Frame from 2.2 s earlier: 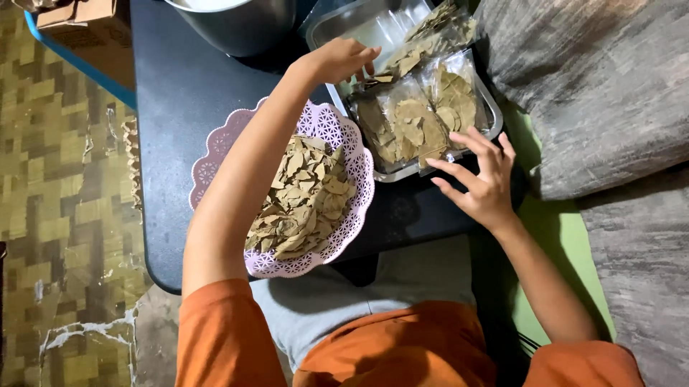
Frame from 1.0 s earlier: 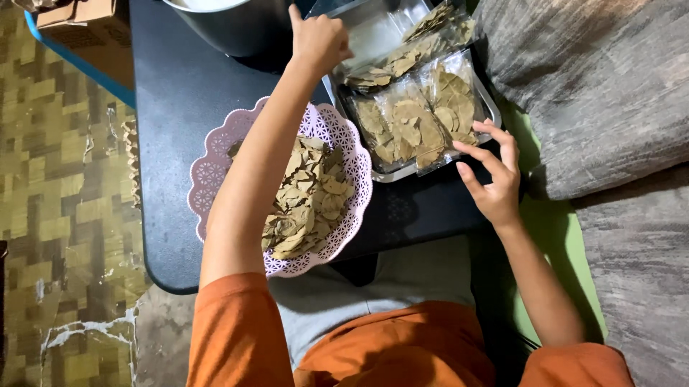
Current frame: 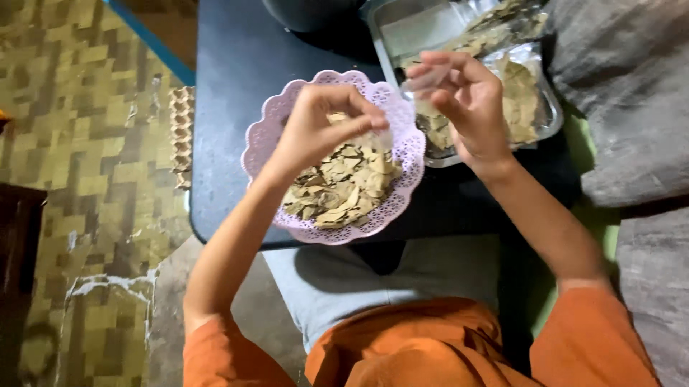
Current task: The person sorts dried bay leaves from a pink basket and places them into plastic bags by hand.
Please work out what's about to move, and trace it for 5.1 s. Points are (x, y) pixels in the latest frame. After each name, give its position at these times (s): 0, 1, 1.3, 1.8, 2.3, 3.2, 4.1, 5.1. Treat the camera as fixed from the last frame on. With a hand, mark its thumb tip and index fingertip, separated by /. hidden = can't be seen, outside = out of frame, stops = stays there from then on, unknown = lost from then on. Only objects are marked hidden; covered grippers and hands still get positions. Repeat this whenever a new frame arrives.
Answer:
small clear plastic bag: (401, 105) (368, 158) (375, 171) (378, 180) (381, 178) (380, 168) (373, 130) (370, 142)
small pale bay leaf: hidden hidden hidden hidden hidden hidden (320, 177) (327, 158)
left hand: (385, 122)/(380, 121) (364, 161)/(362, 153) (372, 184)/(372, 169) (392, 204)/(395, 199) (374, 210)/(381, 181) (330, 212)/(339, 202) (318, 179)/(316, 172) (326, 169)/(319, 160)
right hand: (432, 100)/(423, 71) (369, 151)/(364, 147) (367, 167)/(361, 159) (374, 203)/(355, 186) (414, 164)/(368, 151) (411, 145)/(395, 141) (409, 110)/(390, 99) (412, 125)/(390, 112)

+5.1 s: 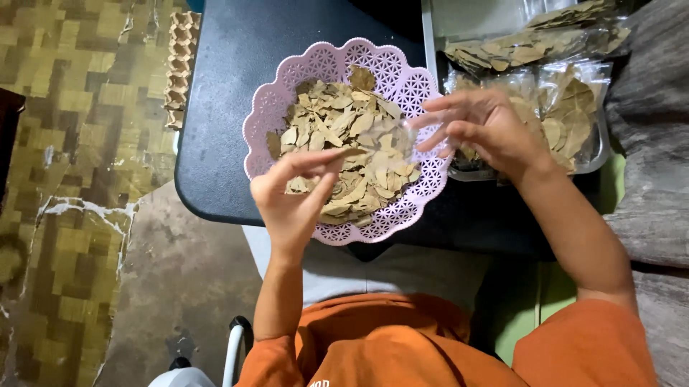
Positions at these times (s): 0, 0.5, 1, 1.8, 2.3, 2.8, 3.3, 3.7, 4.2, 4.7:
small clear plastic bag: (401, 138) (392, 144) (405, 135) (488, 96) (446, 99) (421, 128) (433, 111) (445, 95) (445, 96) (421, 115)
small pale bay leaf: (351, 153) (394, 150) (407, 151) (500, 119) (469, 130) (453, 143) (462, 134) (470, 130) (467, 130) (459, 136)
narrow brown bay leaf: hidden hidden hidden hidden (356, 117) (412, 128) (460, 126) (475, 123) (473, 126) (466, 131)
left hand: (347, 164)/(342, 154) (345, 162)/(379, 154) (368, 177)/(389, 152) (350, 119)/(343, 123) (346, 140)/(345, 131) (393, 141)/(381, 135) (378, 134)/(406, 127) (345, 121)/(349, 114) (346, 105)/(359, 90) (360, 84)/(364, 61)
right hand: (456, 131)/(432, 109) (443, 136)/(420, 114) (463, 131)/(444, 108) (536, 94)/(511, 55) (485, 117)/(467, 79) (465, 134)/(443, 101) (487, 119)/(463, 84) (505, 104)/(475, 69) (492, 109)/(464, 73) (483, 119)/(456, 82)

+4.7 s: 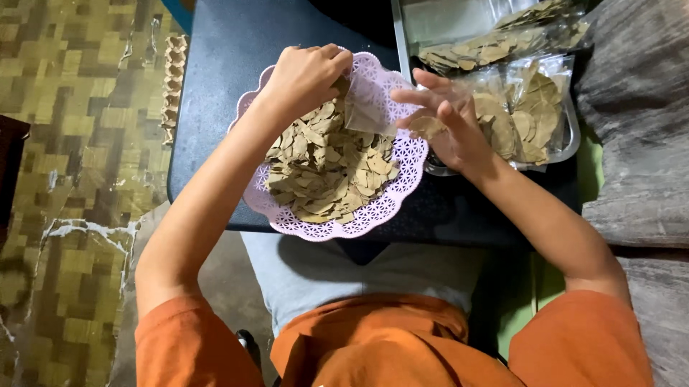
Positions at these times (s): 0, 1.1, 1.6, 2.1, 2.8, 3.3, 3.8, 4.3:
small clear plastic bag: (388, 110) (389, 120) (393, 113) (394, 115) (386, 131) (371, 138) stops
broad dark olive bay leaf: (340, 85) (329, 108) (391, 120) (412, 125) (388, 140) (378, 146) stops
left hand: (337, 88)/(339, 66) (321, 113)/(317, 99) (366, 107)/(372, 100) (376, 110)/(400, 100) (376, 121)/(381, 113) (346, 135)/(348, 135) (359, 162)/(372, 131) (349, 160)/(370, 132)
right hand: (442, 109)/(417, 78) (426, 117)/(410, 87) (428, 108)/(413, 83) (431, 115)/(408, 79) (402, 144)/(394, 138) (424, 174)/(373, 126) (405, 139)/(388, 133) (414, 166)/(379, 126)

